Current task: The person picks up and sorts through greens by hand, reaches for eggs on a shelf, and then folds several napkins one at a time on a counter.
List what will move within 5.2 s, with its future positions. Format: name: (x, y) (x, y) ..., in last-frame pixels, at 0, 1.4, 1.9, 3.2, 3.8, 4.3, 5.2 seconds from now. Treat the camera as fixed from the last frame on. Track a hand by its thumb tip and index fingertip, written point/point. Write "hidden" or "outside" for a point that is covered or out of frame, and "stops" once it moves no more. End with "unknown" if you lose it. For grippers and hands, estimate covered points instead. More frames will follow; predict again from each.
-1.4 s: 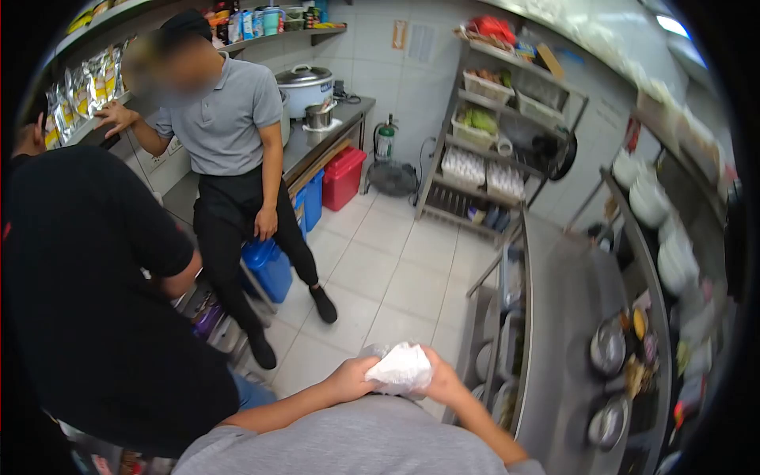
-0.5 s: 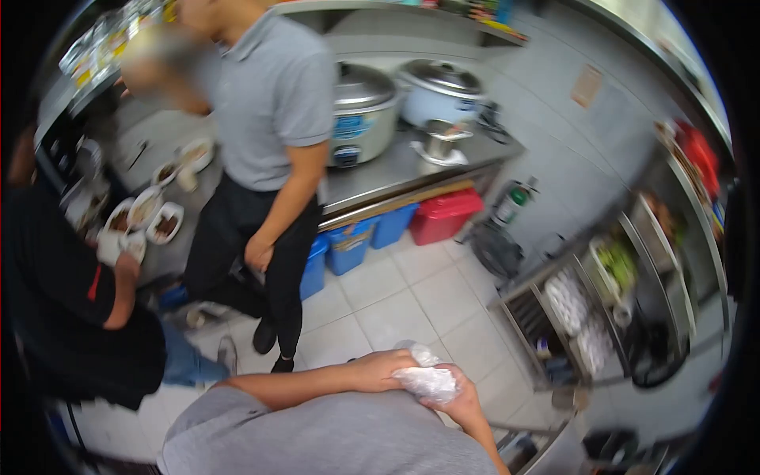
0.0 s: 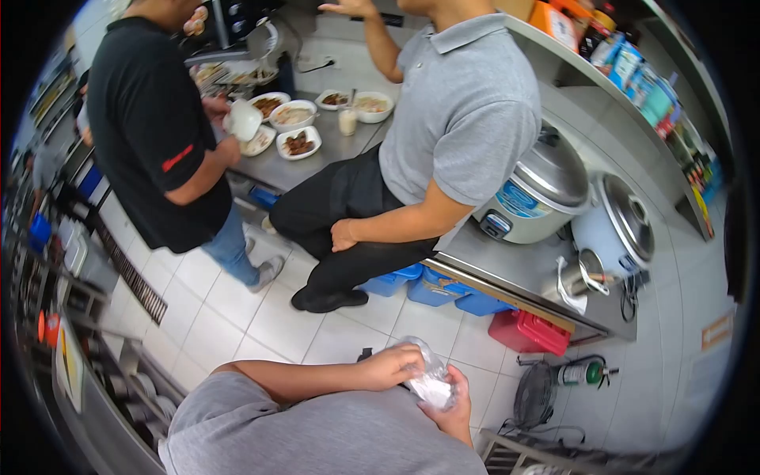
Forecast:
plastic-wrapped pack of white napkins: (427, 380) (261, 411) (252, 420) (270, 409) (265, 400) (261, 404) (271, 410)
left hand: (417, 374)/(420, 370) (264, 420)/(266, 425) (260, 427)/(260, 434) (278, 414)/(268, 414) (279, 413)/(275, 418) (272, 414)/(268, 421) (284, 418)/(280, 421)
right hand: (418, 403)/(447, 373) (356, 360)/(354, 345) (389, 349)/(395, 347) (381, 330)/(388, 330) (381, 331)/(388, 332) (382, 333)/(391, 333) (382, 338)/(387, 336)

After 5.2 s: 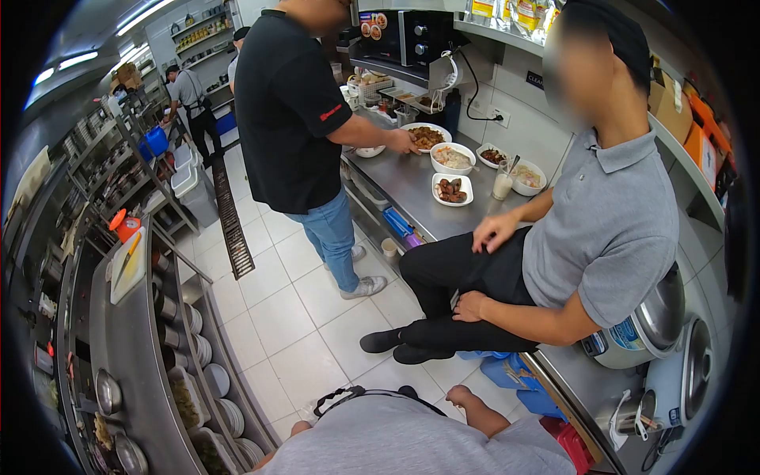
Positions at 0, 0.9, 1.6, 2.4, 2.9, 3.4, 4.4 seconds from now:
plastic-wrapped pack of white napkins: (309, 412) (345, 399) (286, 394) (243, 384) (262, 348) (264, 328) (270, 285)
left hand: (317, 425)/(310, 425) (331, 424)/(328, 421) (287, 405)/(285, 404) (236, 396)/(236, 396) (250, 359)/(250, 358) (257, 337)/(253, 340) (251, 297)/(251, 296)
right hand: (446, 401)/(451, 400) (456, 389)/(460, 390) (427, 396)/(434, 399) (377, 384)/(383, 386) (375, 385)/(381, 383) (370, 331)/(374, 333) (349, 354)/(352, 356)

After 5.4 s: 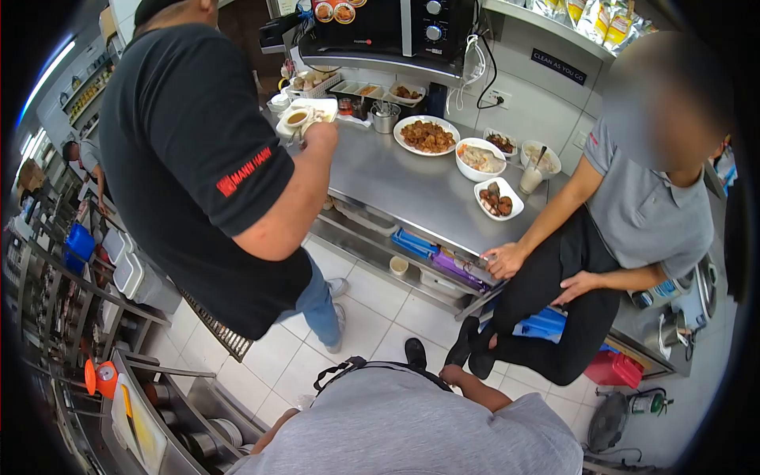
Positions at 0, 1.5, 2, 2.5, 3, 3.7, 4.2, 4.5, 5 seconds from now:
plastic-wrapped pack of white napkins: hidden (367, 179) (408, 163) (397, 95) (351, 159) (283, 102) (268, 107) stops
white and blue coffee mug with spoon: (302, 110) (302, 110) (302, 110) (302, 110) (302, 110) (302, 110) (302, 110) (302, 110) (281, 128)
left hand: (320, 402)/(313, 405) (340, 247)/(323, 208) (345, 241)/(345, 222) (354, 189)/(361, 205) (313, 162)/(308, 168) (253, 215)/(252, 217) (227, 216)/(232, 227) (231, 216)/(235, 225) (219, 206)/(220, 212)
right hand: (439, 382)/(443, 384) (440, 151)/(442, 144) (488, 142)/(484, 139) (456, 81)/(446, 81) (391, 149)/(389, 151) (326, 99)/(327, 82) (295, 102)/(294, 112) (289, 109)/(290, 119) (275, 133)/(272, 138)

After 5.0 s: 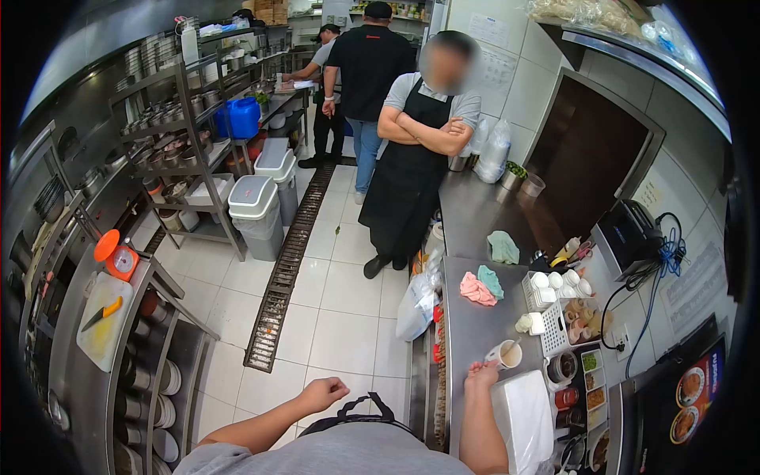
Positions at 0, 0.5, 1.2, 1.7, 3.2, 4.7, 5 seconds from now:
white and blue coffee mug with spoon: (507, 355) (421, 341) (319, 436) (307, 467) (540, 345) stops
left hand: (348, 393)/(342, 393) (393, 389)/(411, 346) outside/(198, 382) outside/(127, 421) (536, 360)/(553, 331) (514, 450)/(544, 435) (513, 452)/(543, 438)
right hand: (497, 361)/(487, 364) (433, 366)/(423, 384) outside/(343, 466) outside outside outside outside

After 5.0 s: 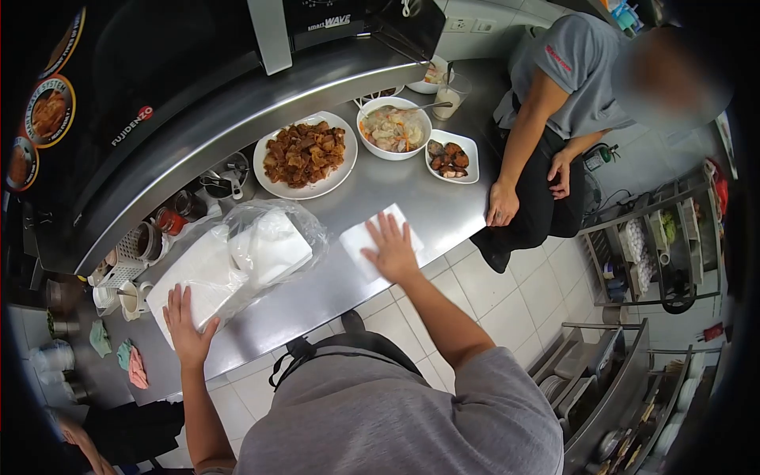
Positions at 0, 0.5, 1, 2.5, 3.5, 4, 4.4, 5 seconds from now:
plastic-wrapped pack of white napkins: (216, 273) (216, 273) (216, 273) (223, 280) (205, 288) (202, 285) (208, 277) (187, 256)
crumpled white napkin: (378, 242) (351, 292) (404, 246) (162, 347) stops
small stack of white napkins: (278, 243) (278, 243) (278, 243) (278, 243) (258, 271) (175, 274) (197, 267) (167, 254)
left hand: (218, 319)/(188, 288) (218, 315)/(189, 284) (217, 314)/(188, 284) (161, 386)/(146, 370) (201, 341)/(173, 314) (195, 321)/(188, 309) (161, 337)/(155, 329) (164, 317)/(149, 301)
right hand: (371, 244)/(379, 216) (354, 294)/(339, 277) (388, 256)/(382, 238) (262, 265)/(259, 253) (266, 264)/(260, 232) (181, 272)/(183, 254) (209, 263)/(224, 237) (180, 263)/(190, 233)

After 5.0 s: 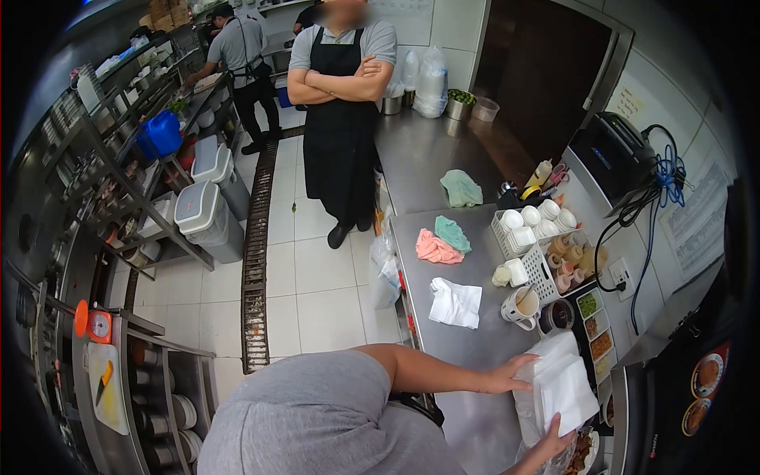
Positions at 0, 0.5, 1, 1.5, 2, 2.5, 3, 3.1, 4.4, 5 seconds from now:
smooth white napkin: hidden hidden hidden (552, 437) outside outside outside outside outside outside
left hand: (528, 388)/(535, 356) (502, 375)/(518, 352) (484, 366)/(501, 353) (535, 431)/(541, 434) outside outside outside outside outside (495, 458)/(488, 458)
right hand: (559, 414)/(571, 417) (568, 410)/(579, 416) (568, 419)/(574, 422) (514, 444)/(528, 441) outside outside outside outside outside outside

